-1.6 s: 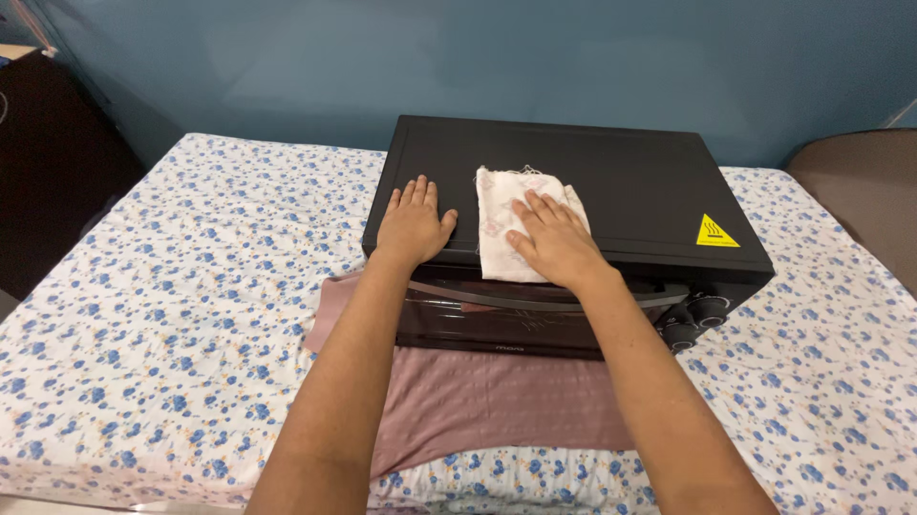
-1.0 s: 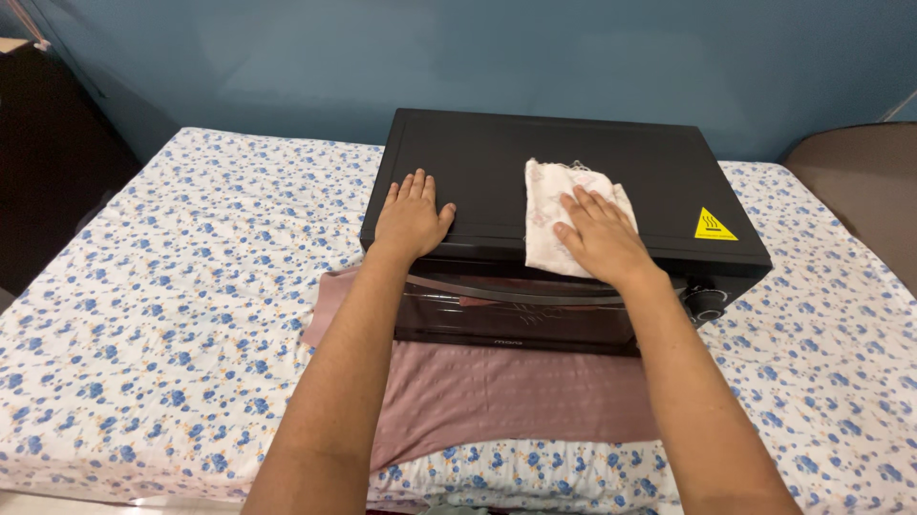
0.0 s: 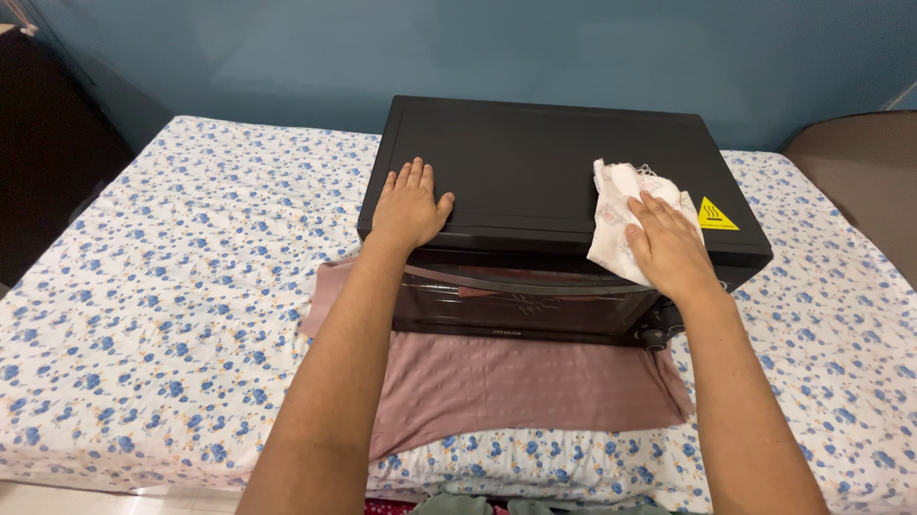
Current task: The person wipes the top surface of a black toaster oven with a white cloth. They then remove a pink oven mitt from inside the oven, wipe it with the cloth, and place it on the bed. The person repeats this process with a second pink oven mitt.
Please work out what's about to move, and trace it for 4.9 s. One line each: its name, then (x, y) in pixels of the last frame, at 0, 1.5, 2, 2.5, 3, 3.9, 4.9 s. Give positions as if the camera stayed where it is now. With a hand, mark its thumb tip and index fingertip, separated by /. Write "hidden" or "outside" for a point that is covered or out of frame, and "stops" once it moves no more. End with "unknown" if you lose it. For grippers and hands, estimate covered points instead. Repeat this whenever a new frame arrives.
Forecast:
white cloth: (640, 220) (679, 233) (651, 248) (628, 273) (627, 276) (630, 296) (621, 412)
glass toaster oven door: (519, 300) (519, 300) (519, 300) (519, 300) (517, 299) (510, 301) (521, 371)
right hand: (632, 228)/(634, 202) (671, 243)/(673, 216) (651, 261)/(644, 231) (625, 299)/(618, 264) (614, 302)/(611, 271) (623, 331)/(617, 305) (617, 436)/(609, 416)

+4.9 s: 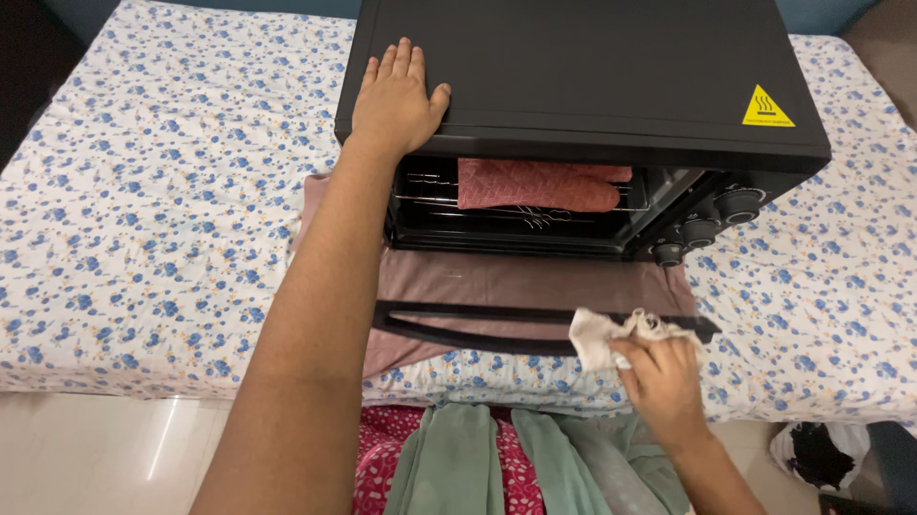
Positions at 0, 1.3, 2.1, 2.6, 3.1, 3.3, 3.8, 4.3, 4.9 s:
white cloth: (628, 338) (720, 189) (548, 186) (625, 141) (665, 94) (669, 92) (667, 84) stops
right hand: (621, 361)/(615, 342) (739, 197)/(738, 175) (581, 203)/(566, 182) (670, 151)/(659, 128) (660, 117)/(644, 99) (632, 119)/(629, 91) (630, 116)/(623, 83) (627, 120)/(624, 81) (621, 123)/(622, 81)

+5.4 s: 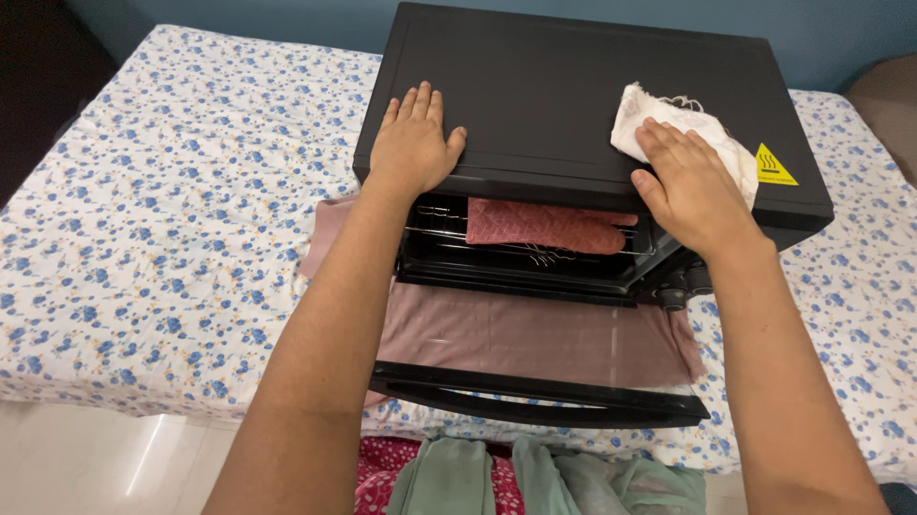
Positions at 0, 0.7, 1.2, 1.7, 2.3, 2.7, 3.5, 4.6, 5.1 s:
left hand: (458, 128)/(432, 90) (458, 129)/(432, 90) (460, 129)/(434, 91) (481, 185)/(453, 136) (508, 268)/(490, 219) (502, 258)/(497, 213) (489, 244)/(498, 214) (496, 250)/(504, 221) (491, 256)/(502, 225)
right hand: (638, 174)/(642, 130) (595, 239)/(584, 194) (584, 259)/(572, 214) (568, 269)/(560, 230) (560, 258)/(561, 219) (559, 258)/(562, 215) (572, 251)/(560, 223) (551, 252)/(549, 215) (559, 248)/(547, 221)

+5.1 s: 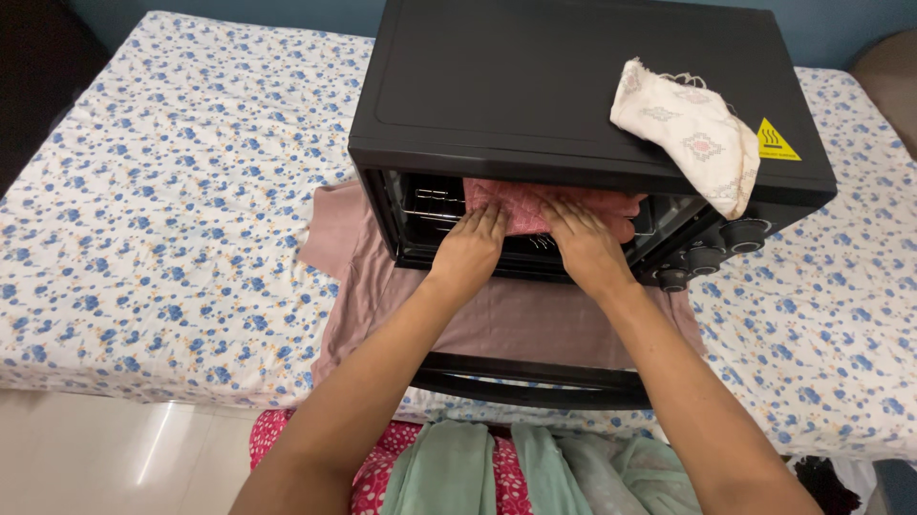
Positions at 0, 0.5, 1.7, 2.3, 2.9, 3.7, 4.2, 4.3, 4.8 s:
pink oven mitt: (539, 210) (540, 213) (541, 217) (543, 223) (546, 233) (558, 238) (555, 244) stops
left hand: (490, 239)/(501, 207) (486, 252)/(496, 219) (482, 265)/(496, 230) (480, 272)/(496, 235) (480, 290)/(494, 246) (485, 276)/(489, 238) (507, 290)/(492, 232) (499, 266)/(481, 216) (484, 252)/(460, 197)
right hand: (559, 229)/(546, 202) (557, 244)/(542, 218) (553, 249)/(539, 223) (556, 255)/(542, 228) (562, 268)/(549, 237) (570, 270)/(560, 237) (576, 279)/(558, 245) (577, 279)/(558, 246) (584, 284)/(559, 250)

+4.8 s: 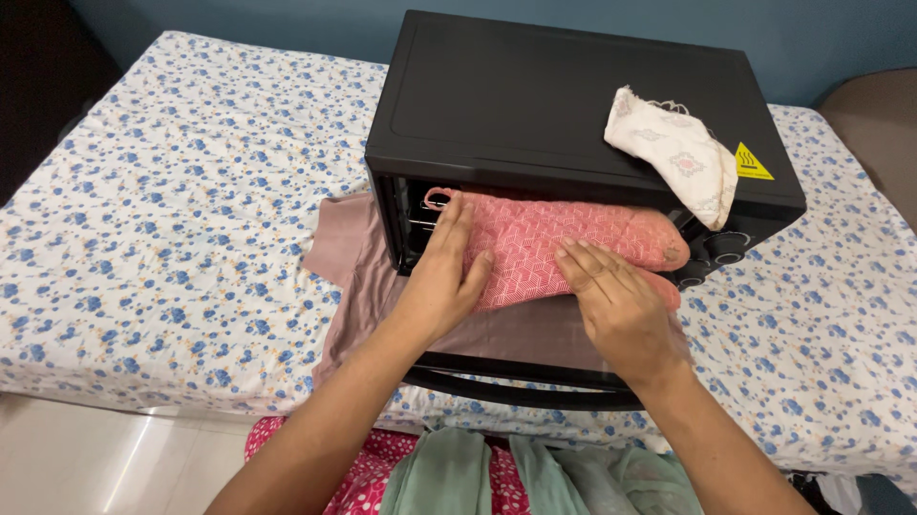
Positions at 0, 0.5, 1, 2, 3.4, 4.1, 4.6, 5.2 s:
white cloth: (675, 150) (675, 150) (675, 150) (675, 150) (671, 133) (567, 141) (544, 157) (579, 135)
pink oven mitt: (559, 250) (554, 246) (551, 249) (539, 235) (538, 197) (542, 191) stops
left hand: (489, 256)/(466, 205) (473, 233)/(439, 184) (440, 227)/(437, 185) (474, 252)/(505, 200) (469, 238)/(496, 196) (482, 232)/(508, 191) stops
right hand: (583, 284)/(561, 251) (581, 281)/(558, 249) (584, 281)/(561, 244) (580, 249)/(560, 221) (659, 182)/(672, 143) (592, 180)/(596, 153) (549, 211)/(518, 177) (602, 179)/(571, 156)

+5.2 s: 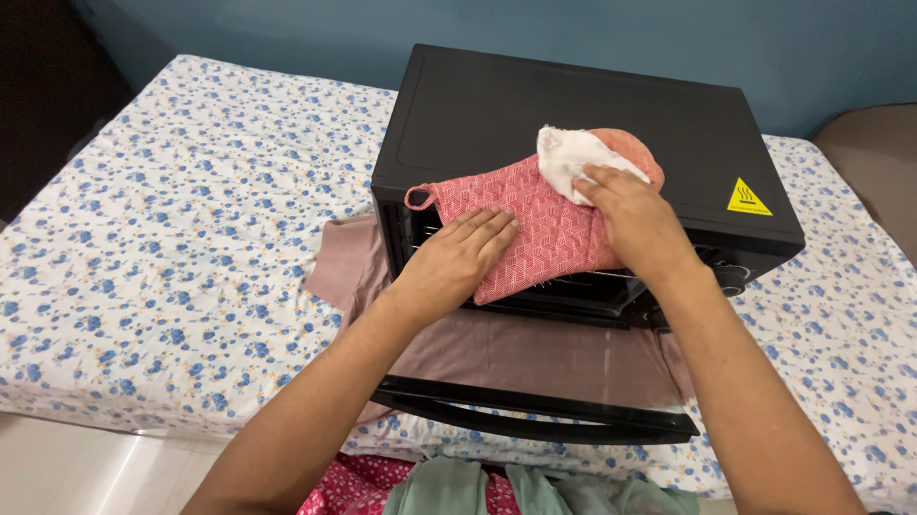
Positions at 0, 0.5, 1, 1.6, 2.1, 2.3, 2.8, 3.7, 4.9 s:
white cloth: (585, 163) (617, 148) (560, 159) (548, 202) (617, 174) (655, 160) (541, 177) (543, 168) (642, 160)
left hand: (486, 258)/(513, 221) (485, 256)/(514, 220) (484, 253)/(510, 216) (485, 254)/(512, 217) (484, 250)/(509, 217) (483, 250)/(508, 218) (484, 251)/(508, 215) (478, 250)/(496, 217) (474, 249)/(495, 216)
right hand: (607, 206)/(577, 183) (652, 172)/(634, 151) (576, 204)/(553, 179) (569, 260)/(541, 232) (647, 233)/(622, 208) (673, 215)/(652, 190) (557, 226)/(535, 202) (569, 211)/(536, 189) (661, 209)/(634, 176)

